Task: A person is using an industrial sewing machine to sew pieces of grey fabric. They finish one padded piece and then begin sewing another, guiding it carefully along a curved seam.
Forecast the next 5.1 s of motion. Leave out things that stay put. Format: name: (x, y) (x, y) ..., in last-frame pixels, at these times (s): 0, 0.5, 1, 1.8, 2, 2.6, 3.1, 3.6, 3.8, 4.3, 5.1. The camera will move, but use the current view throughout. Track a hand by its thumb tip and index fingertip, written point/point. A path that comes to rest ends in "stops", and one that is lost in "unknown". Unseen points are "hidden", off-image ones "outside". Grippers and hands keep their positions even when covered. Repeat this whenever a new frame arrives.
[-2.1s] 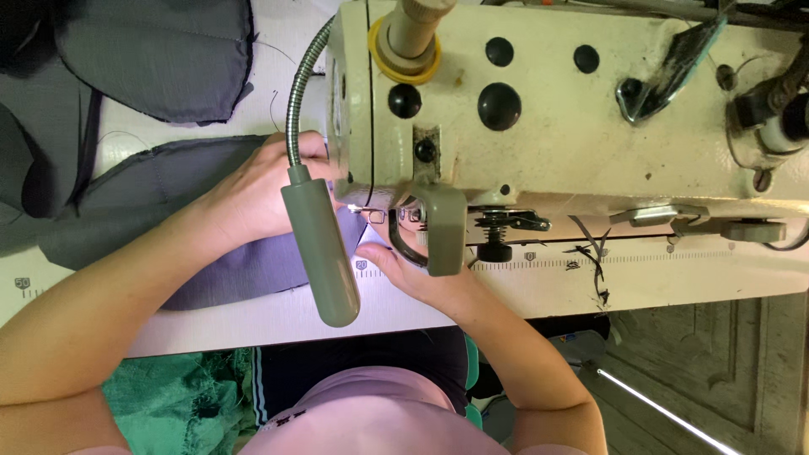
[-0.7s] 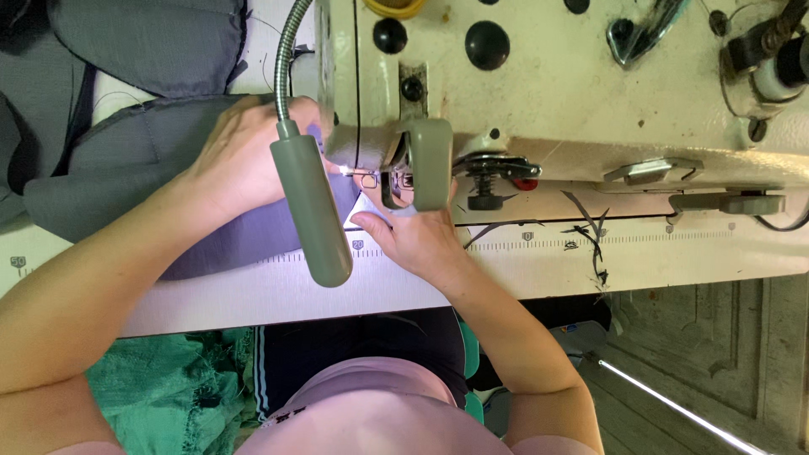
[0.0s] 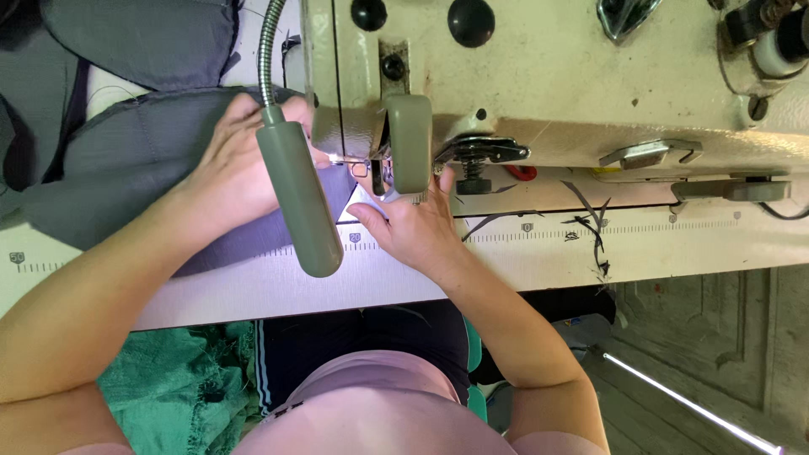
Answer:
grey padded fabric piece: (209, 177) (206, 177) (210, 175) (206, 171) (213, 178) (223, 184) (232, 179) (243, 181) (250, 181) (269, 191) (279, 188)
left hand: (326, 168)/(301, 152) (324, 170)/(311, 134) (324, 157)/(305, 123) (308, 172)/(337, 175) (311, 172)/(331, 171) (326, 174)/(343, 177) (333, 171)/(350, 167) (317, 160)/(322, 163) (312, 170)/(314, 160) (335, 171)/(343, 165) (330, 191)/(345, 174)
right hand: (355, 209)/(353, 171) (357, 209)/(357, 170) (358, 204)/(359, 169) (348, 222)/(346, 185) (354, 218)/(349, 178) (364, 213)/(354, 184) (365, 203)/(381, 197) (363, 200)/(396, 204) (360, 212)/(362, 191) (366, 204)/(376, 183) (358, 230)/(350, 196)

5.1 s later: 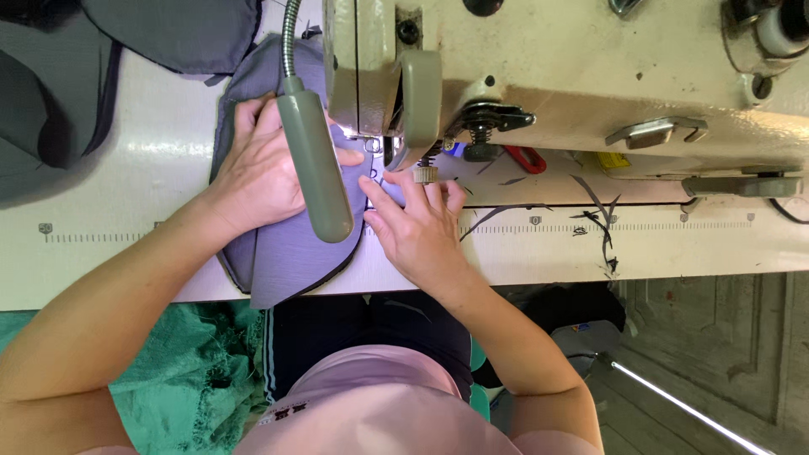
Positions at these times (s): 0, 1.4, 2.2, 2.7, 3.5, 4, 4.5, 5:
grey padded fabric piece: (293, 171) (295, 167) (297, 166) (296, 167) (296, 151) (294, 149) (295, 145) (284, 146)
left hand: (342, 175)/(357, 159) (331, 181)/(316, 191) (334, 196)/(318, 202) (335, 199)/(324, 201) (334, 195)/(332, 192) (322, 198)/(309, 195) (310, 204)/(305, 213) (370, 190)/(350, 186)
right hand: (367, 214)/(362, 181) (381, 237)/(374, 231) (387, 249)/(383, 249) (384, 248)/(382, 247) (392, 228)/(383, 221) (382, 220)/(377, 211) (383, 210)/(371, 188) (367, 215)/(362, 192)

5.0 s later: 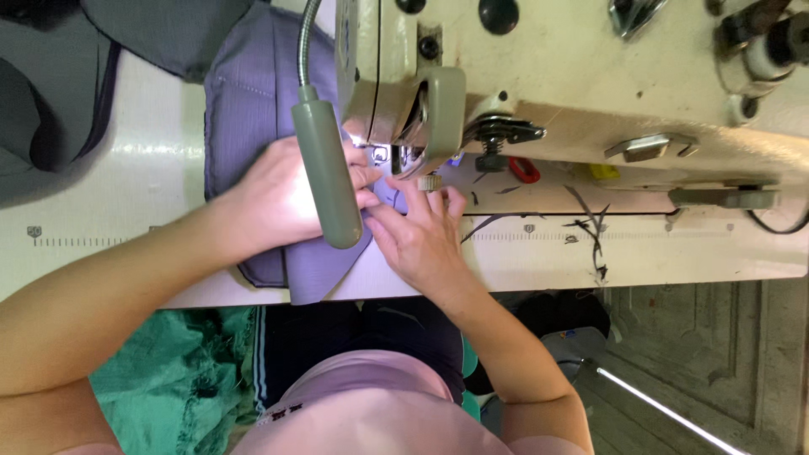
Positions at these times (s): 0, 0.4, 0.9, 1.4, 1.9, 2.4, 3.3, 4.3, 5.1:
grey padded fabric piece: (288, 152) (296, 149) (289, 149) (288, 150) (287, 151) (287, 151) (289, 151) (291, 137) (290, 126)
small blue label: (455, 162) (457, 162) (391, 184) (357, 164) (354, 155) (356, 164) (353, 157) hidden hidden
left hand: (374, 197)/(353, 192) (365, 196)/(358, 189) (360, 202)/(353, 180) (349, 181)/(347, 174) (356, 179)/(351, 170) (363, 195)/(357, 166) (361, 191)/(344, 167) (356, 173)/(349, 161) (352, 164)/(345, 156)
right hand: (367, 221)/(363, 198) (453, 169)/(452, 163) (412, 192)/(400, 184) (374, 180)/(355, 182) (372, 172)/(354, 171) (376, 181)/(365, 177) (378, 171)/(358, 158) (394, 205)/(384, 186) (379, 210)/(368, 185)

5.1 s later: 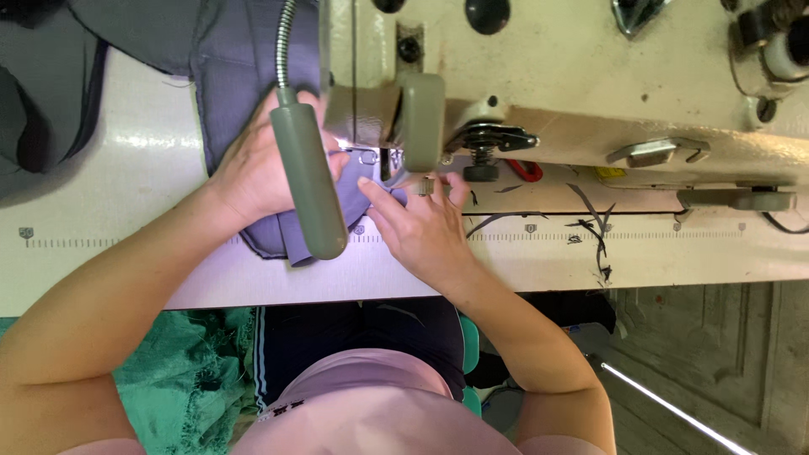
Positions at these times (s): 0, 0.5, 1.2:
left hand: (345, 163)/(339, 154) (277, 204)/(309, 187) (333, 192)/(323, 187)
right hand: (375, 210)/(363, 184) (360, 209)/(345, 197) (354, 234)/(358, 215)

